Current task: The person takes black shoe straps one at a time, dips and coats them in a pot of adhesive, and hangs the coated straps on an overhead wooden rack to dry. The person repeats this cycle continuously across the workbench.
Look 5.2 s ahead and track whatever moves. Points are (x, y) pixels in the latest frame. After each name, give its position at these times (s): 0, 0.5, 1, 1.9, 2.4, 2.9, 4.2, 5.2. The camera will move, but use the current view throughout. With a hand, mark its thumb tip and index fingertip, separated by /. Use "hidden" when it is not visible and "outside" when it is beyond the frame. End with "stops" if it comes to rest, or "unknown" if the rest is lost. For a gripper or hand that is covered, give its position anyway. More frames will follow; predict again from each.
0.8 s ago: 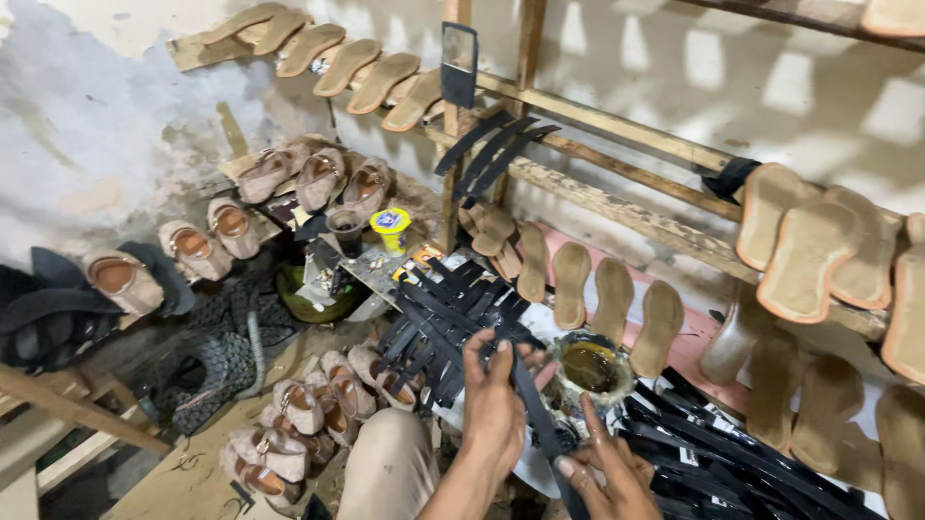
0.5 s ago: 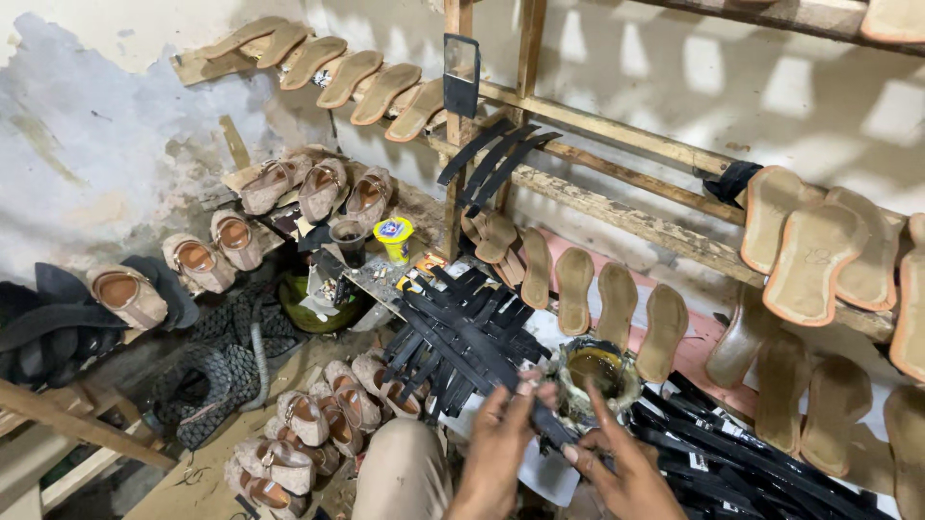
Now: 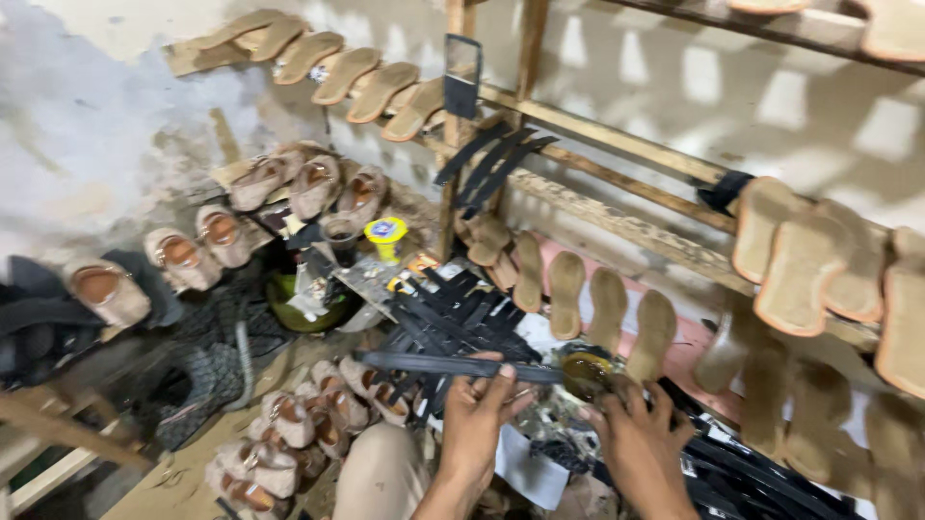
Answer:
black shoe strap: (460, 367) (476, 379) (483, 369) (540, 177) stops
black shoe strap: hidden hidden hidden hidden hidden hidden (542, 456) (534, 400)
left hand: (505, 372)/(497, 357) (531, 379)/(524, 367) (542, 397)/(523, 359) (490, 401)/(497, 378) (535, 435)/(543, 414) (698, 492)/(687, 464) (561, 441)/(568, 411) (543, 389)/(549, 379)
right hand: (588, 419)/(603, 399) (594, 435)/(583, 382) (608, 436)/(596, 378) (550, 164)/(598, 133) (606, 397)/(602, 361) (730, 481)/(753, 418) (621, 440)/(577, 399) (570, 448)/(594, 388)

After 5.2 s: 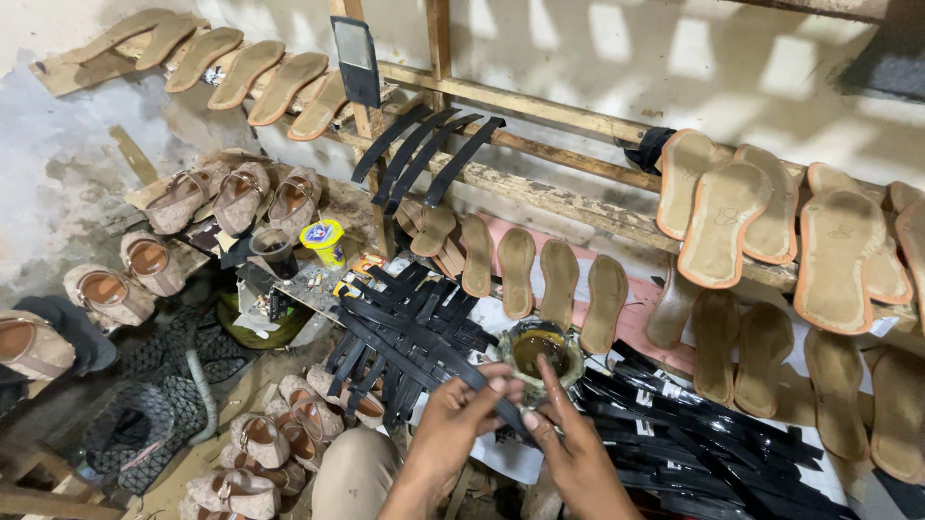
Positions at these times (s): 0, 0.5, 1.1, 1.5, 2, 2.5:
black shoe strap: (484, 387) (410, 353) (422, 357) (419, 360) (427, 363) (442, 360)
left hand: (490, 375)/(497, 363) (462, 361)/(446, 344) (482, 359)/(462, 344) (487, 361)/(468, 347) (486, 363)/(473, 353) (504, 404)/(498, 381)
right hand: (525, 428)/(543, 365) (539, 396)/(551, 370) (516, 406)/(509, 362) (544, 426)/(511, 376) (546, 428)/(512, 376) (528, 393)/(546, 336)

